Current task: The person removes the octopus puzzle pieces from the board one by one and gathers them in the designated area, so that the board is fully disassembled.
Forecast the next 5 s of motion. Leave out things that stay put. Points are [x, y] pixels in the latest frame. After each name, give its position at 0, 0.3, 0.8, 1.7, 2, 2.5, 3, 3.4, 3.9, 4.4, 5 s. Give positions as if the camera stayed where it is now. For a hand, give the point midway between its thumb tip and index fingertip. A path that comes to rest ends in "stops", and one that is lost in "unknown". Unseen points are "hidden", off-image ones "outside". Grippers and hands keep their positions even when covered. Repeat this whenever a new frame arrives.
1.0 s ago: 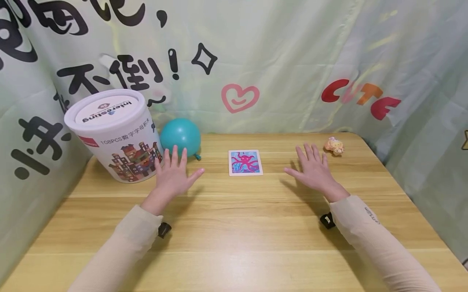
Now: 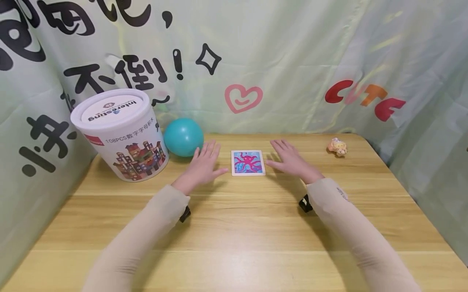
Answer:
square wooden puzzle board: [248, 163] [248, 163] [248, 163] [247, 177] [246, 184] [245, 193] stops
light blue corner puzzle piece: [238, 156] [238, 156] [238, 156] [238, 156] [238, 156] [238, 156] [238, 156] [238, 156] [238, 156] [233, 186] [232, 184]
left hand: [227, 156] [233, 156] [238, 166] [236, 179] unknown
right hand: [273, 151] [265, 154] [263, 161] [263, 176] [263, 183] [263, 191] [257, 187] [241, 184] [238, 187] stops

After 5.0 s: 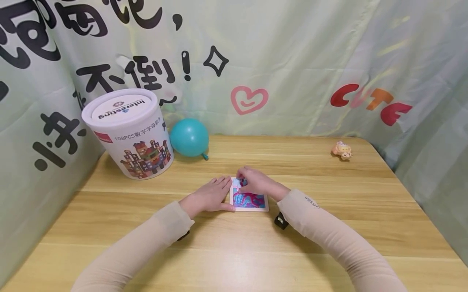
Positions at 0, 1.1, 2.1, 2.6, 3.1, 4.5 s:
light blue corner puzzle piece: [237, 182] [259, 172] [281, 173] stops
right hand: [241, 185] [266, 170] [288, 171] [289, 171] [277, 167] [246, 188]

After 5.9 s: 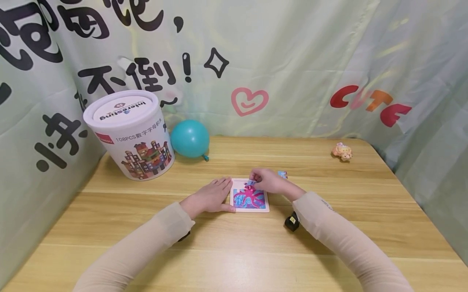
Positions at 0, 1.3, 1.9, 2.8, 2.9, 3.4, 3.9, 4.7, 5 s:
blue and pink edge puzzle piece: [250, 184] [304, 174] [308, 174] stops
right hand: [256, 185] [312, 172] [314, 173] [311, 166] [309, 165] [286, 167] [264, 184] [259, 191] [259, 187]

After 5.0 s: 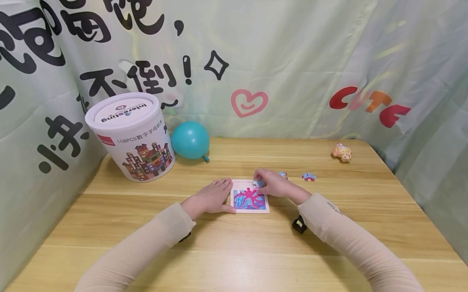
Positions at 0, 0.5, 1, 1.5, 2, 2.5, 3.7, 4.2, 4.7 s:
light blue corner puzzle piece: [258, 184] [257, 183] [262, 178] [299, 167] [330, 171] [336, 177] stops
right hand: [259, 188] [261, 184] [269, 176] [306, 163] [338, 165] [343, 173] [340, 166] [311, 159] [274, 170]

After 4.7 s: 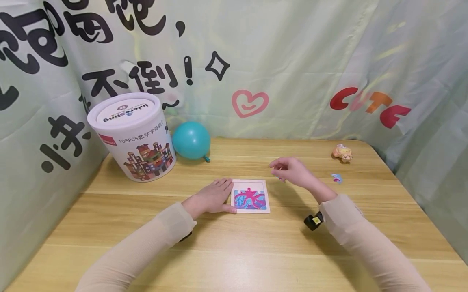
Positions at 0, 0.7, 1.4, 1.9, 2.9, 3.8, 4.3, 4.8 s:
blue puzzle piece with pink tentacle: [240, 195] [240, 195] [240, 194] [240, 194] [240, 194] [274, 185] [286, 191] [286, 191]
right hand: [275, 170] [247, 192] [246, 197] [247, 194] [247, 194] [281, 182] [293, 188] [293, 188]

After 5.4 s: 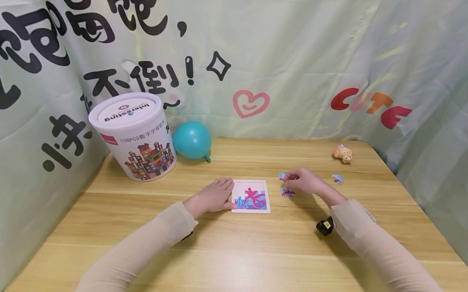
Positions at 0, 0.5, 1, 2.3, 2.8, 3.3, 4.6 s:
pink octopus body puzzle piece: [251, 195] [251, 195] [251, 195] [251, 193] [255, 189] [285, 185] [314, 193]
right hand: [288, 183] [265, 187] [257, 196] [257, 192] [263, 189] [293, 185] [322, 192]

